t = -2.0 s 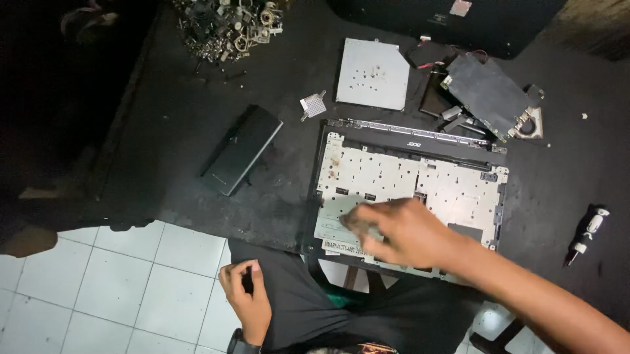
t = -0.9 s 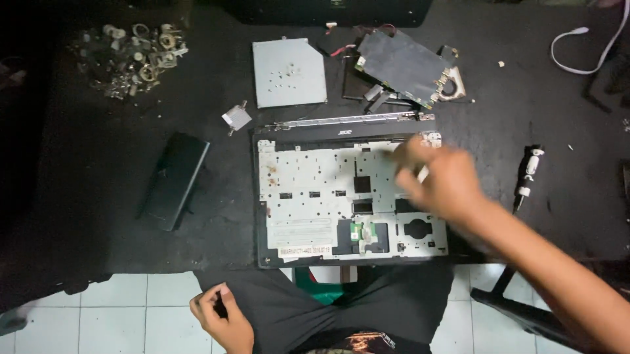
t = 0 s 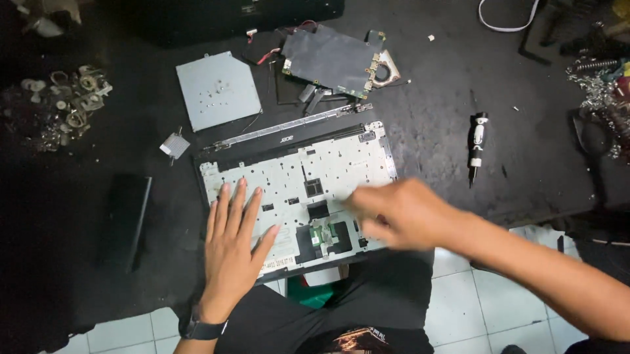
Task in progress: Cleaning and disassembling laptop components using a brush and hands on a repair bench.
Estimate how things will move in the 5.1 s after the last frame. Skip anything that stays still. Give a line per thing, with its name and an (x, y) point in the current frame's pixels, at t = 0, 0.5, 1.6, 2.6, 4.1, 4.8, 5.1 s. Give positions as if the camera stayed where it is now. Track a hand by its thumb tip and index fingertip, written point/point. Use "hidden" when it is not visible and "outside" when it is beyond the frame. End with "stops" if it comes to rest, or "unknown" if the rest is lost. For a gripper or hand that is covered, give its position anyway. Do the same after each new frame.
perforated metal keyboard plate: (303, 204) (303, 204) (301, 207) (298, 210) (286, 223) (312, 208) (308, 213)
wooden-handled cleaning brush: (358, 207) (340, 205) (329, 173) (406, 236) (286, 192) (243, 298) (256, 294)
left hand: (277, 229)/(260, 189) (271, 230)/(268, 203) (224, 222)/(224, 222) (226, 237)/(210, 206) (231, 242)/(224, 208) (156, 254)/(232, 210) (154, 254)/(227, 208)
right hand: (364, 217)/(366, 220) (343, 218)/(342, 216) (321, 180)/(324, 174) (407, 242)/(409, 248) (284, 200)/(281, 196) (243, 310)/(242, 298) (262, 311)/(258, 304)

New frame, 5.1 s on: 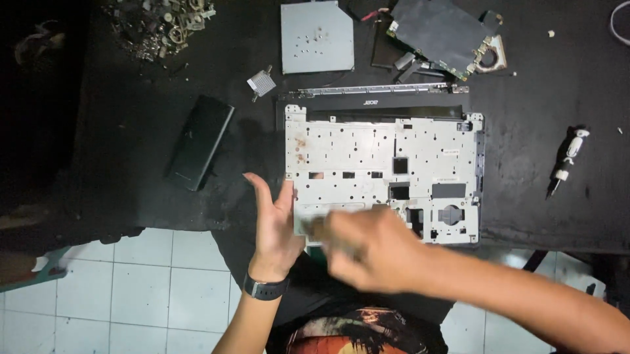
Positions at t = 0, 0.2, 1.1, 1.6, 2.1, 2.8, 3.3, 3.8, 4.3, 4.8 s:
perforated metal keyboard plate: (382, 178) (381, 167) (383, 179) (380, 182) (382, 178) (379, 177) (376, 169) (376, 168) (379, 175) (386, 147)
wooden-handled cleaning brush: (327, 235) (394, 189) (426, 258) (429, 175) (449, 194) (502, 245) (511, 162) (498, 98) (356, 141) (290, 137)
left hand: (241, 173)/(304, 153) (269, 165)/(313, 151) (301, 178)/(301, 156) (301, 183)/(299, 160) (317, 183)/(302, 151) (317, 182)/(302, 151) (317, 178)/(300, 147) (315, 177)/(295, 146) (314, 178)/(296, 148) (309, 182)/(299, 157)
right hand: (332, 252)/(325, 245) (382, 195)/(377, 193) (410, 255)/(410, 257) (420, 177)/(421, 177) (444, 200)/(444, 199) (489, 252)/(495, 257) (494, 166)/(504, 165) (461, 132)/(465, 123) (349, 151)/(351, 149) (287, 149)/(283, 136)

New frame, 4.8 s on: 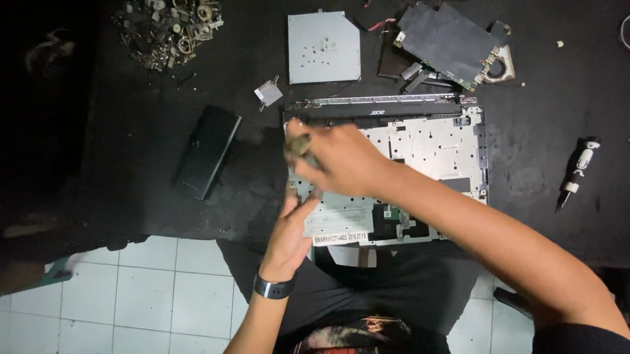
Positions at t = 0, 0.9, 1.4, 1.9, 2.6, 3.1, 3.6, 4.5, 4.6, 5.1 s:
perforated metal keyboard plate: (394, 159) (384, 180) (383, 178) (381, 177) (383, 179) (392, 176) (384, 181) (447, 222) (469, 220) (454, 223)
wooden-handled cleaning brush: (298, 149) (351, 237) (414, 244) (491, 218) (518, 103) (306, 155) (449, 221) (479, 331) (497, 343) (486, 322)
left hand: (316, 193)/(306, 168) (264, 176)/(301, 159) (312, 186)/(300, 159) (314, 190)/(306, 163) (318, 191)/(307, 162) (318, 194)/(310, 166) (318, 190)/(302, 158) (390, 281)/(339, 189) (416, 294)/(366, 183) (354, 258)/(340, 239)
right hand: (295, 162)/(291, 148) (356, 253)/(350, 248) (411, 259)/(402, 253) (490, 219)/(491, 220) (503, 110)/(520, 109) (296, 164)/(305, 151) (440, 228)/(443, 228) (476, 301)/(483, 279) (514, 289)/(517, 283) unknown

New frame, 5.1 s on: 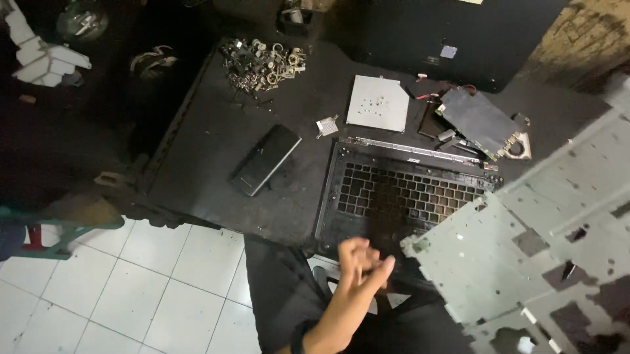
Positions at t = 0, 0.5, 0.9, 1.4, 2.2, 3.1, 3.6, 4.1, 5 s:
perforated metal keyboard plate: (474, 248) (463, 260) (428, 227) (421, 223) (428, 207) (434, 210) (417, 223) (413, 225) (419, 220)
wooden-handled cleaning brush: (493, 345) (484, 336) (479, 331) (459, 315) (400, 221) (368, 165) (481, 178) (442, 188) (542, 187)
left hand: (385, 260)/(372, 247) (376, 244)/(340, 228) (360, 203)/(332, 191) (358, 193)/(341, 189) (338, 168)/(348, 176) (319, 180)/(343, 182) (321, 177)/(348, 184) (315, 184)/(340, 189) (370, 206)/(358, 172)

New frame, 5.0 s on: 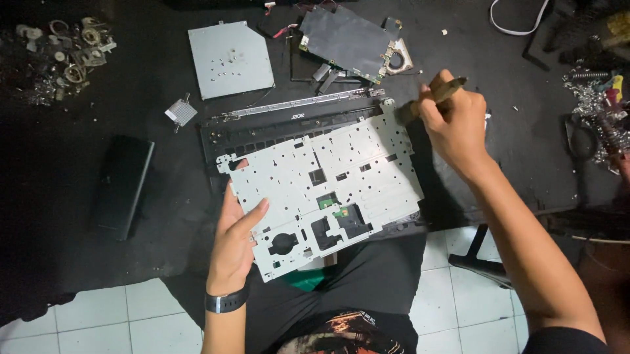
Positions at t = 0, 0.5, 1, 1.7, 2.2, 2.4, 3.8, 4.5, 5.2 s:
perforated metal keyboard plate: (325, 189) (325, 188) (323, 188) (324, 184) (323, 183) (321, 185) (317, 190) (323, 175) (322, 187)
wooden-handled cleaning brush: (431, 99) (430, 142) (354, 214) (438, 189) (370, 257) (388, 230) (280, 172) (221, 156) (305, 222)
left hand: (264, 200)/(239, 162) (264, 199)/(241, 160) (265, 203)/(239, 165) (264, 198)/(239, 159) (264, 199)/(245, 160) (262, 200)/(245, 162) (182, 195)/(226, 167) (187, 194)/(215, 181) (184, 198)/(232, 165)
right hand: (421, 92)/(430, 103) (420, 140)/(427, 143) (341, 216)/(348, 221) (431, 175)/(434, 187) (365, 250)/(371, 265) (383, 219)/(385, 225) (263, 171)/(273, 174) (205, 158)/(218, 158) (286, 226)/(294, 229)

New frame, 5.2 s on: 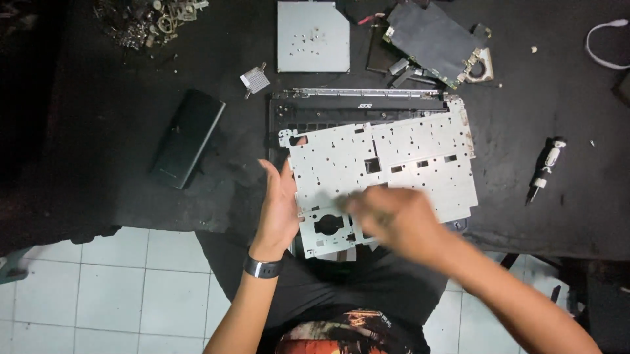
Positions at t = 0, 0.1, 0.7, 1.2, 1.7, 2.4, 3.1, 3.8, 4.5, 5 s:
wooden-handled cleaning brush: (364, 208) (406, 163) (425, 209) (494, 209) (477, 239) (429, 232) (361, 194) (508, 125) (499, 173) (479, 237)
left hand: (254, 160)/(297, 139) (257, 159)/(298, 140) (321, 174)/(298, 138) (333, 177)/(317, 138) (335, 179)/(321, 137) (323, 175)/(300, 137) (266, 166)/(289, 155) (303, 184)/(288, 166) (316, 177)/(283, 163) (315, 176)/(303, 148)
right hand: (344, 208)/(351, 213) (405, 158)/(406, 161) (412, 206)/(418, 209) (485, 196)/(498, 211) (465, 239)/(472, 251) (414, 221)/(425, 228) (339, 193)/(350, 201) (506, 109)/(508, 132) (485, 167)/(490, 182) (475, 220)/(478, 239)

